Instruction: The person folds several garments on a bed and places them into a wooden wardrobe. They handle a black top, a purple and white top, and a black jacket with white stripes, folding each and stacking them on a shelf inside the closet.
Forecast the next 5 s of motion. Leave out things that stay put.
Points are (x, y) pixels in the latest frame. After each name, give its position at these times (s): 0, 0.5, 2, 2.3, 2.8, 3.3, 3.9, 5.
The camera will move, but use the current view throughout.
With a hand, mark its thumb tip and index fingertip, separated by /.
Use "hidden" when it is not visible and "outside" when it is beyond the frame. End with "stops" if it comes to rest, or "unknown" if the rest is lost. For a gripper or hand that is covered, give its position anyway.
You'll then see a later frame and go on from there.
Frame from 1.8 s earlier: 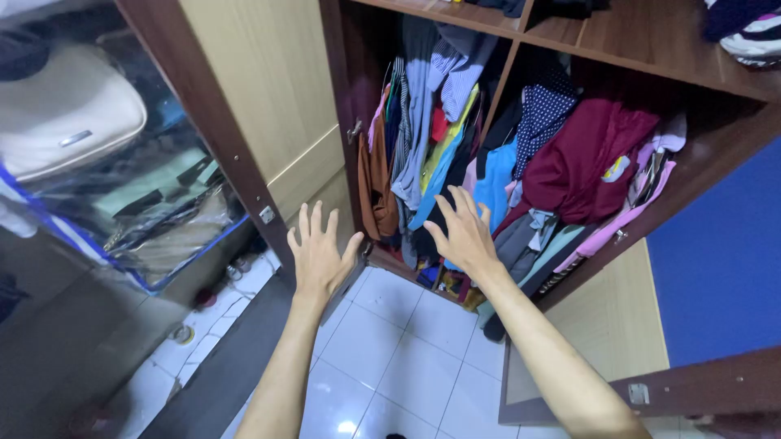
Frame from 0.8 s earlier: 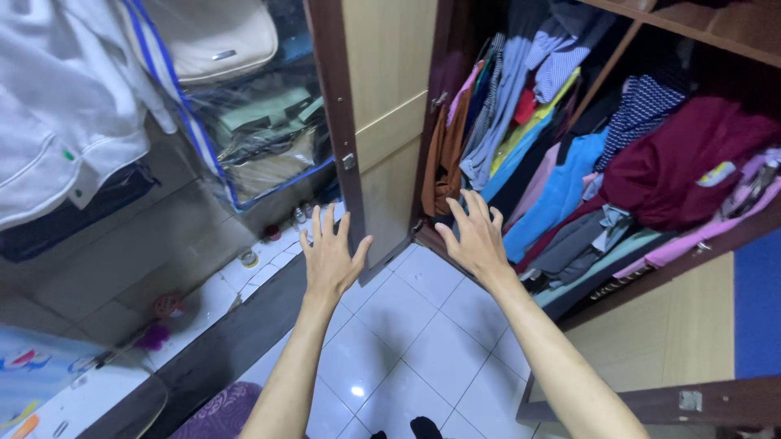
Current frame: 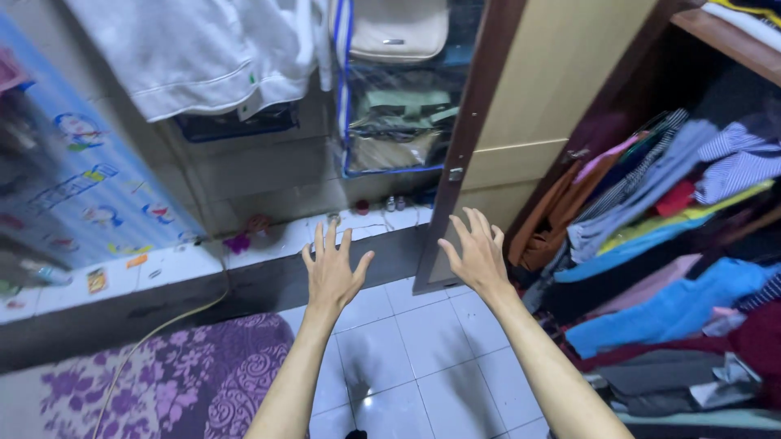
left hand: (373, 252)/(350, 233) (333, 279)/(304, 265) outside outside outside outside outside outside
right hand: (441, 241)/(451, 219) (393, 253)/(397, 229) outside/(238, 407) outside outside outside outside outside

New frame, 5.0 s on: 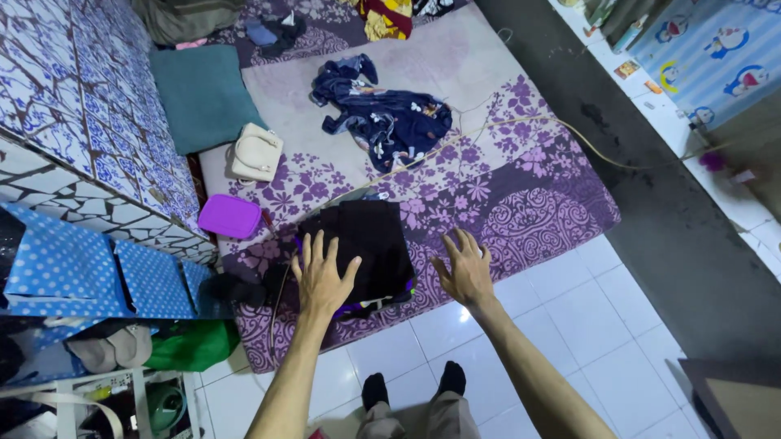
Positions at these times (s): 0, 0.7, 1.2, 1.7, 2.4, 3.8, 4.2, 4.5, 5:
left hand: (359, 258)/(336, 242) (342, 257)/(322, 243) (343, 264)/(324, 244) (335, 263)/(317, 244) (334, 256)/(315, 243) (331, 242)/(314, 227) (337, 259)/(319, 254) (345, 262)/(319, 257) (346, 257)/(329, 256)
right hand: (431, 258)/(442, 235) (397, 264)/(404, 241) (389, 266)/(395, 243) (385, 267)/(393, 243) (386, 265)/(393, 246) (386, 256)/(395, 244) (397, 254)/(402, 250) (389, 263)/(401, 247) (385, 262)/(410, 249)

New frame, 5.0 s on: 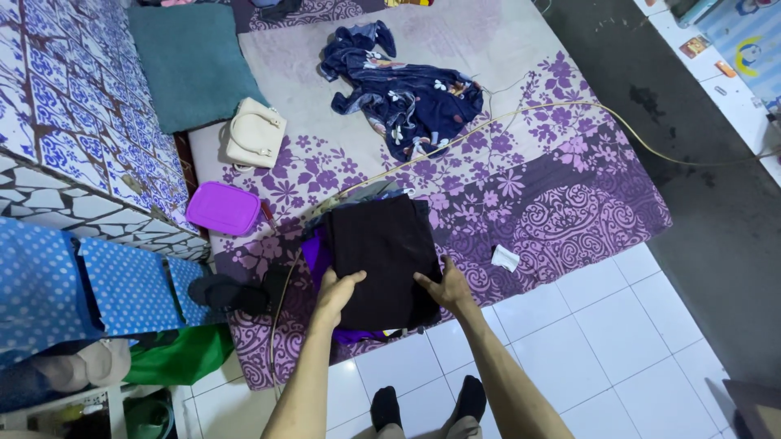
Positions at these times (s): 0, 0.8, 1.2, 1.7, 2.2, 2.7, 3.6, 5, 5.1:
folded black top: (383, 263) (381, 271) (382, 272) (385, 275) (394, 274) (436, 270) (606, 284) outside outside
left hand: (368, 268)/(345, 264) (357, 275)/(329, 272) (361, 276)/(341, 267) (362, 281)/(348, 245) (371, 276)/(363, 241) (413, 267)/(410, 228) (575, 267)/(585, 220) outside outside
right hand: (414, 274)/(442, 257) (420, 284)/(428, 270) (415, 278)/(430, 259) (416, 288)/(416, 246) (431, 287)/(427, 243) (476, 283)/(477, 235) (651, 310)/(673, 256) outside outside

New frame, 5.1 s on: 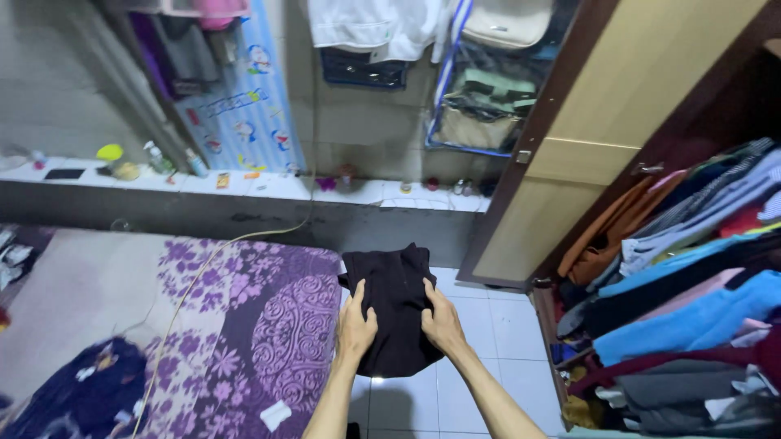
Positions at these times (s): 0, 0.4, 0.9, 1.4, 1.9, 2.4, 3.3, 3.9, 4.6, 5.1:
folded black top: (394, 310) (410, 287) (424, 266) (456, 258) (497, 239) (533, 234) (566, 224) (608, 196) (712, 153) (776, 108)
left hand: (369, 310)/(363, 280) (388, 283)/(387, 254) (406, 258)/(412, 231) (439, 249)/(446, 224) (482, 229)/(489, 205) (520, 221)/(531, 199) (556, 207)/(575, 190) (597, 175)/(621, 158) (687, 122)/(726, 100) (747, 76)/outside
right hand: (428, 309)/(421, 275) (445, 292)/(443, 260) (456, 278)/(461, 249) (488, 273)/(496, 246) (527, 251)/(537, 228) (560, 250)/(573, 228) (591, 243)/(611, 229) (638, 220)/(666, 208) (762, 189)/outside outside

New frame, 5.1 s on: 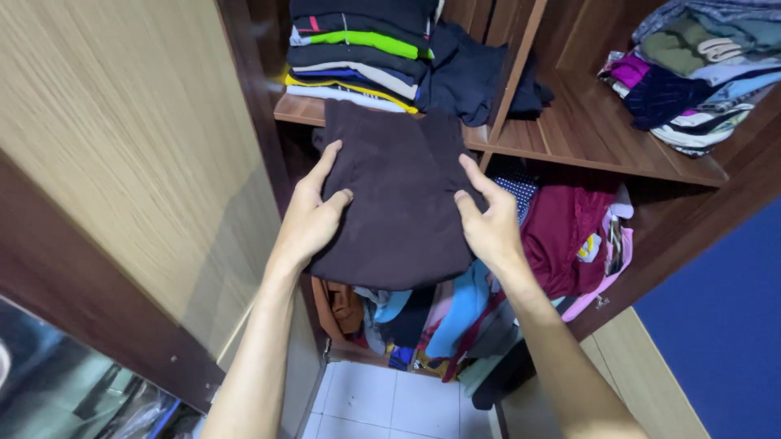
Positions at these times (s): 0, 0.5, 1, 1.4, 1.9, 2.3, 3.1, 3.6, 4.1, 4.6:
folded black top: (394, 198) (411, 141) (433, 97) (435, 102) (435, 108) (442, 86) (448, 76) (450, 55) (449, 61) (457, 28)
left hand: (351, 196)/(344, 142) (369, 129)/(374, 73) (400, 71)/(423, 15) (417, 79)/(428, 37) (420, 103)/(411, 81) (415, 79)/(417, 50) (429, 57)/(430, 27) (429, 27)/(434, 6) (420, 47)/(427, 25) outside
right hand: (462, 193)/(461, 154) (476, 146)/(480, 102) (478, 94)/(482, 49) (462, 106)/(461, 66) (447, 134)/(482, 106) (472, 101)/(479, 54) (462, 109)/(480, 77) (481, 57)/(486, 30) (486, 62)/(487, 48) (496, 2)/outside

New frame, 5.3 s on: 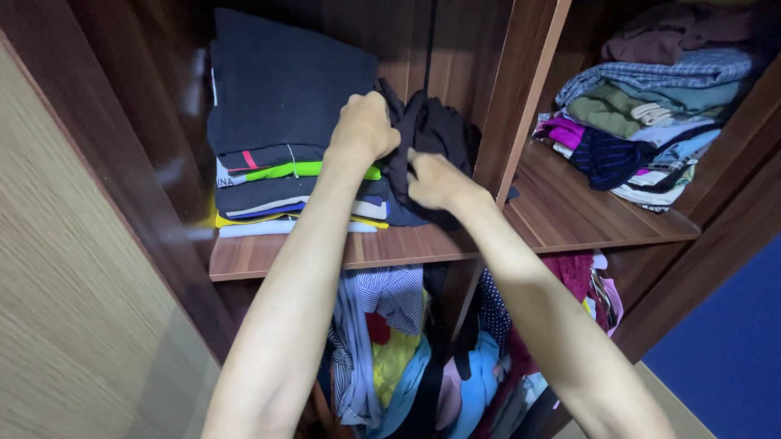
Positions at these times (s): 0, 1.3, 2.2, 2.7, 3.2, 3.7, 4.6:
folded black top: (430, 141) (429, 152) (430, 167) stops
left hand: (385, 124)/(382, 120) (356, 122)/(343, 106) (355, 138)/(336, 114) (350, 171)/(325, 131) (370, 228)/(339, 193) (389, 283)/(353, 253) (412, 404)/(374, 377)
right hand: (403, 174)/(402, 157) (392, 181)/(409, 164) (400, 215)/(403, 194) (397, 232)/(404, 207) (422, 253)/(419, 245) (452, 292)/(455, 268) (496, 368)/(493, 332)

